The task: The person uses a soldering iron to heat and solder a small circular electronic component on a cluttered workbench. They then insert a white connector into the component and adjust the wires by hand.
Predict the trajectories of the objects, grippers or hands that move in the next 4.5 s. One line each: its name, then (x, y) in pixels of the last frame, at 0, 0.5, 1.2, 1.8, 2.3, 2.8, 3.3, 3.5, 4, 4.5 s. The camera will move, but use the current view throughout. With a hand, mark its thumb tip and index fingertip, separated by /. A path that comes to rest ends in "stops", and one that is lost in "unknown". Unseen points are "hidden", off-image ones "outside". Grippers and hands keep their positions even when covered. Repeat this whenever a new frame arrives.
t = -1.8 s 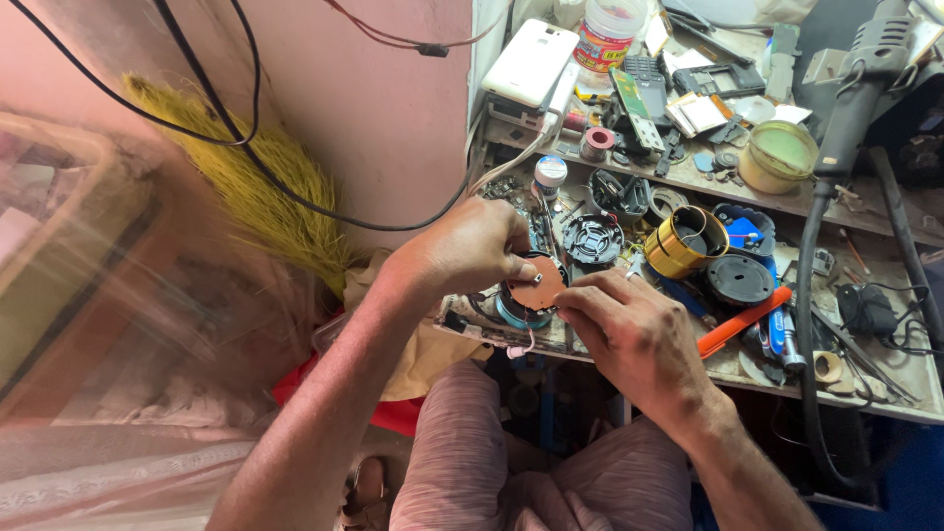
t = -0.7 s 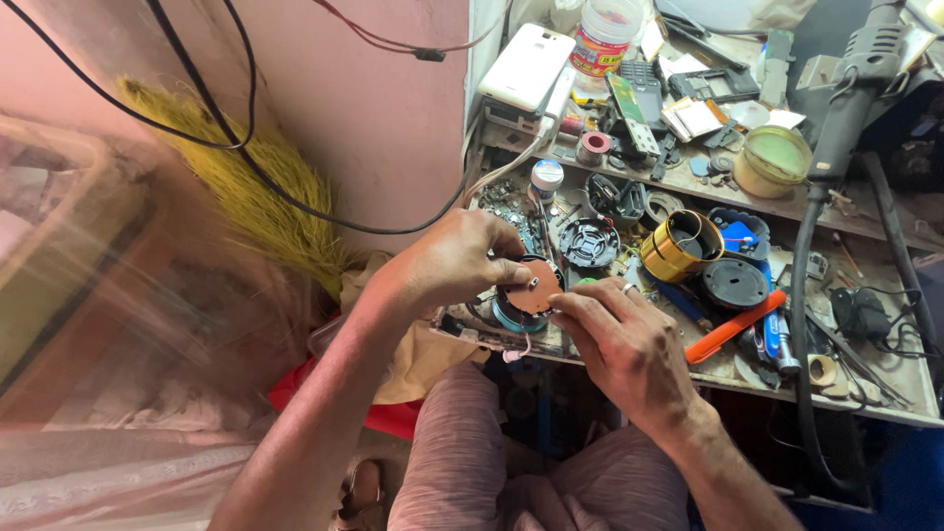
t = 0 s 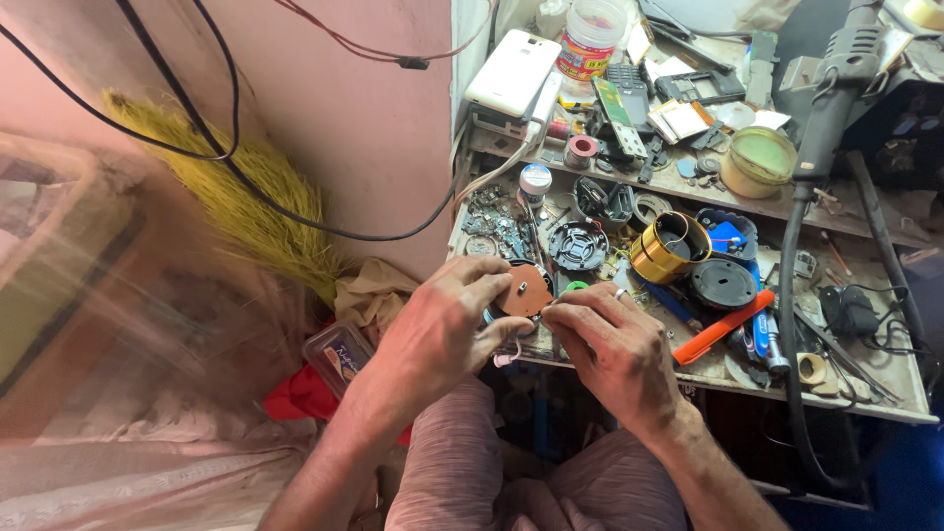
left hand: (523, 330)/(515, 277) (522, 321)/(508, 277) (523, 320)/(511, 283) (527, 321)/(507, 281) (531, 316)/(508, 284) (509, 318)/(516, 282) (503, 312)/(516, 279) (499, 309)/(513, 279) (516, 315)/(514, 285) (525, 324)/(513, 289)
right hand: (553, 325)/(552, 311) (551, 327)/(552, 311) (551, 325)/(550, 311) (554, 325)/(555, 309) (549, 325)/(548, 309) (549, 331)/(541, 312) (565, 338)/(537, 315) (563, 341)/(532, 315) (563, 337)/(526, 311) (554, 332)/(545, 313)

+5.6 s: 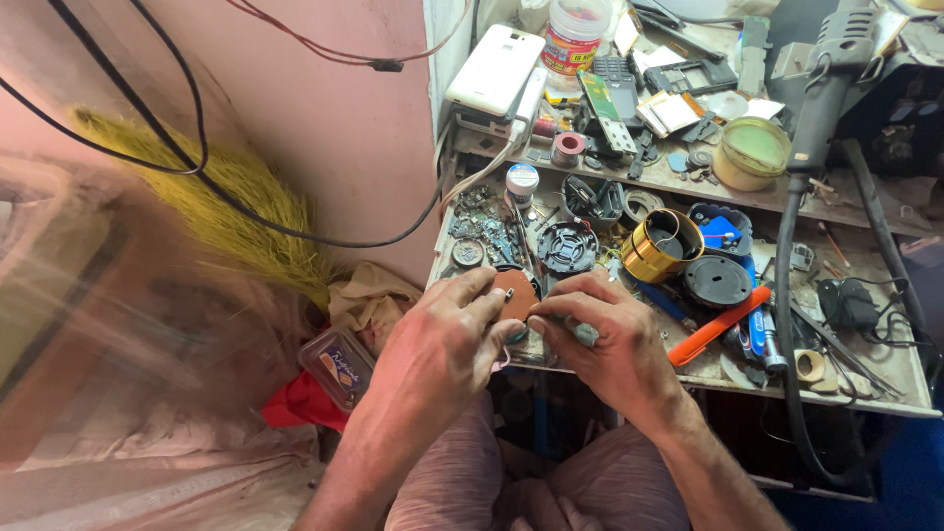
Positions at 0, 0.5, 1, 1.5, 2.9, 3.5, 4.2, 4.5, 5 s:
left hand: (513, 327)/(502, 293) (514, 326)/(500, 303) (518, 325)/(500, 302) (518, 317)/(503, 304) (446, 291)/(487, 215) (494, 311)/(505, 274) (491, 323)/(486, 281) (482, 325)/(488, 282) (490, 329)/(476, 282)
right hand: (537, 326)/(539, 310) (548, 337)/(535, 315) (539, 334)/(538, 317) (541, 342)/(530, 319) (550, 318)/(537, 297) (557, 324)/(532, 295) (552, 320)/(534, 292) (543, 313)/(537, 294) (533, 325)/(517, 291)

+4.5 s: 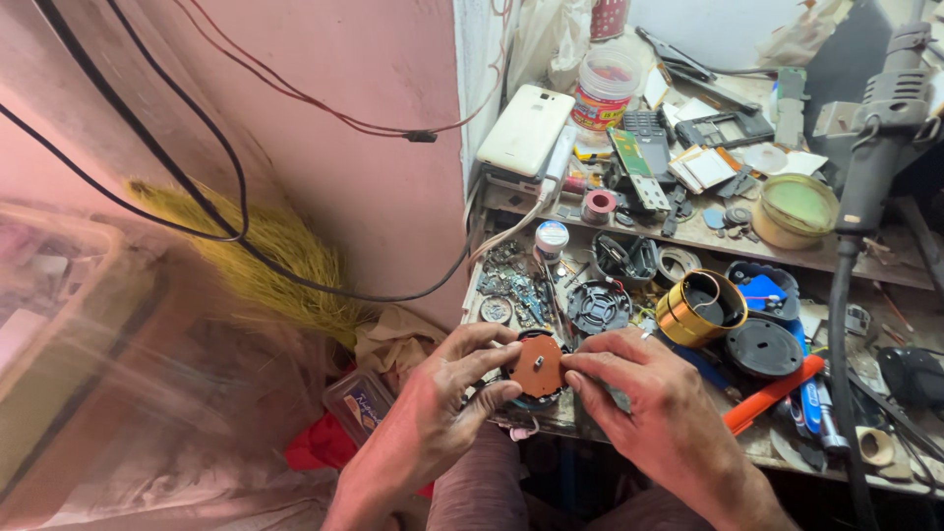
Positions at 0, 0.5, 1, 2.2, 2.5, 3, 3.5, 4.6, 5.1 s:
left hand: (514, 394)/(520, 348) (521, 397)/(507, 346) (527, 405)/(504, 350) (529, 394)/(523, 355) (532, 386)/(532, 344) (518, 413)/(552, 369) (517, 414)/(551, 364) (543, 423)/(550, 359) (550, 405)/(556, 358)
right hand: (577, 382)/(571, 362) (566, 392)/(549, 355) (568, 402)/(558, 366) (624, 395)/(615, 371) (591, 425)/(589, 399) (578, 419)/(575, 392) (575, 419)/(570, 389) (574, 412)/(568, 387) (572, 406)/(572, 382)

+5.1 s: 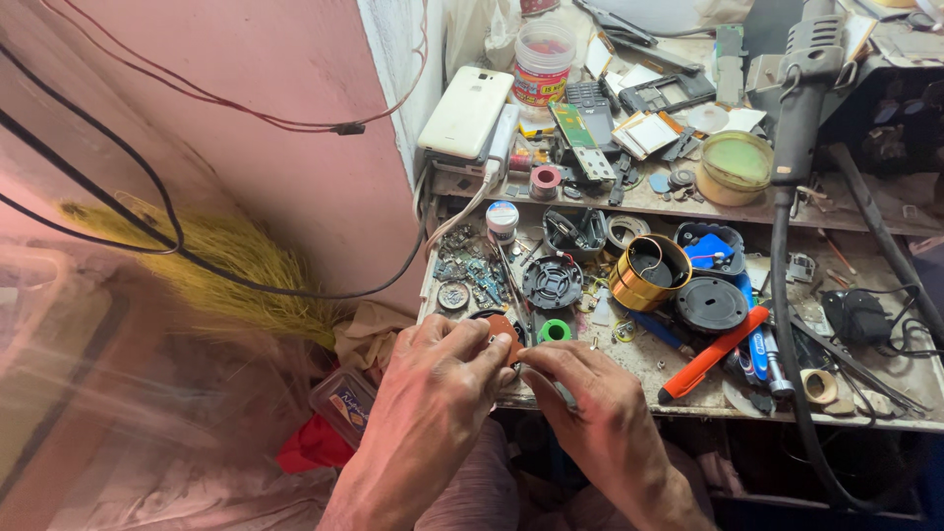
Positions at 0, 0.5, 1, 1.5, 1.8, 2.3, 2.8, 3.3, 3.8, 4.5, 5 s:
right hand: (529, 379)/(526, 355) (526, 375)/(517, 352) (524, 374)/(516, 354) (605, 359)/(601, 335) (662, 369)/(662, 355) (653, 360)/(660, 349) (587, 370)/(590, 353) (634, 381)/(639, 369) (635, 381)/(637, 374) (558, 365)/(532, 350) (573, 372)/(526, 349)

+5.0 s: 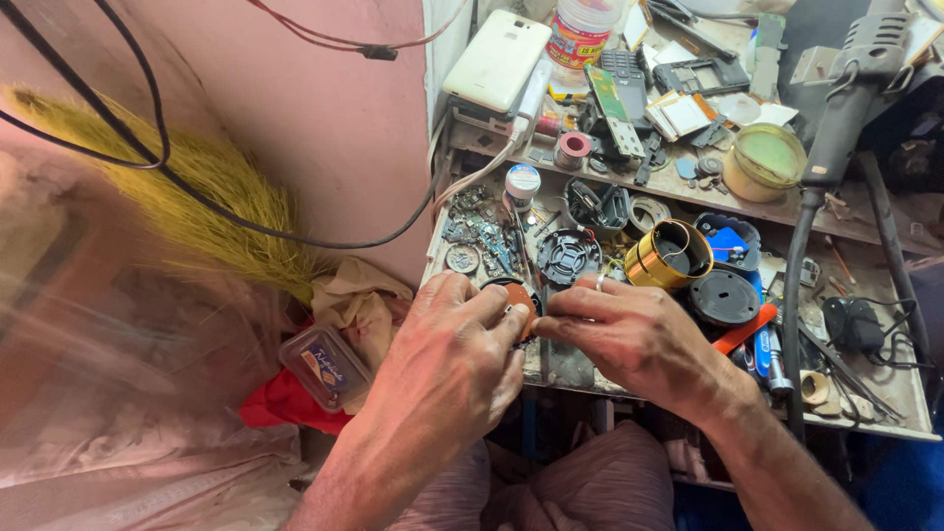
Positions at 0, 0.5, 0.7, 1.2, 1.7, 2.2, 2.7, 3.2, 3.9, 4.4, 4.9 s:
right hand: (580, 351)/(537, 322) (570, 351)/(540, 321) (564, 346)/(541, 322) (555, 346)/(554, 325) (548, 344)/(541, 317) (549, 346)/(545, 326) (547, 344)/(543, 325) (550, 354)/(542, 332) (554, 350)/(539, 324) (553, 347)/(549, 326) (547, 349)/(542, 329)

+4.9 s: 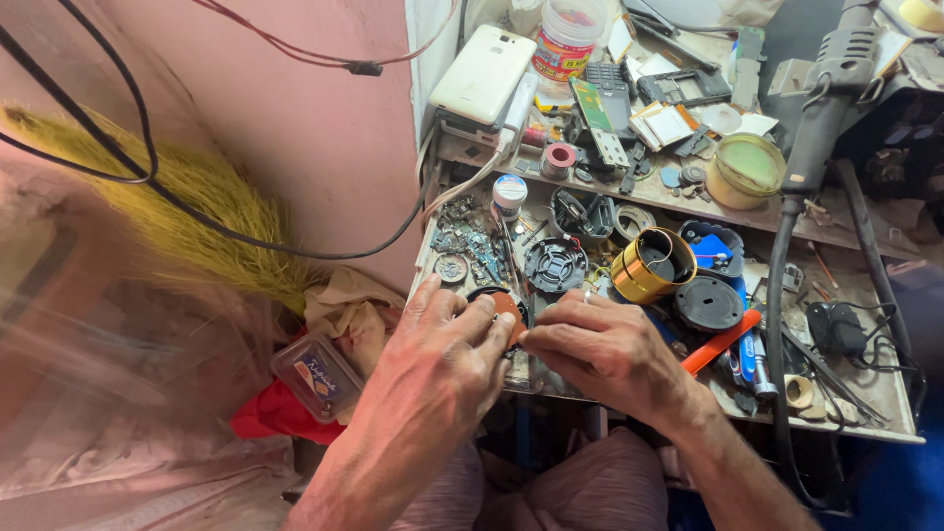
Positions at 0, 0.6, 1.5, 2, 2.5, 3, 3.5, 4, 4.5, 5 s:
right hand: (534, 357)/(529, 337) (546, 352)/(545, 332) (548, 345)/(545, 330) (562, 342)/(552, 330) (550, 346)/(544, 328) (548, 345)/(545, 330) (550, 343)/(537, 321) (558, 354)/(522, 333) (559, 358)/(519, 333) (562, 343)/(557, 316)

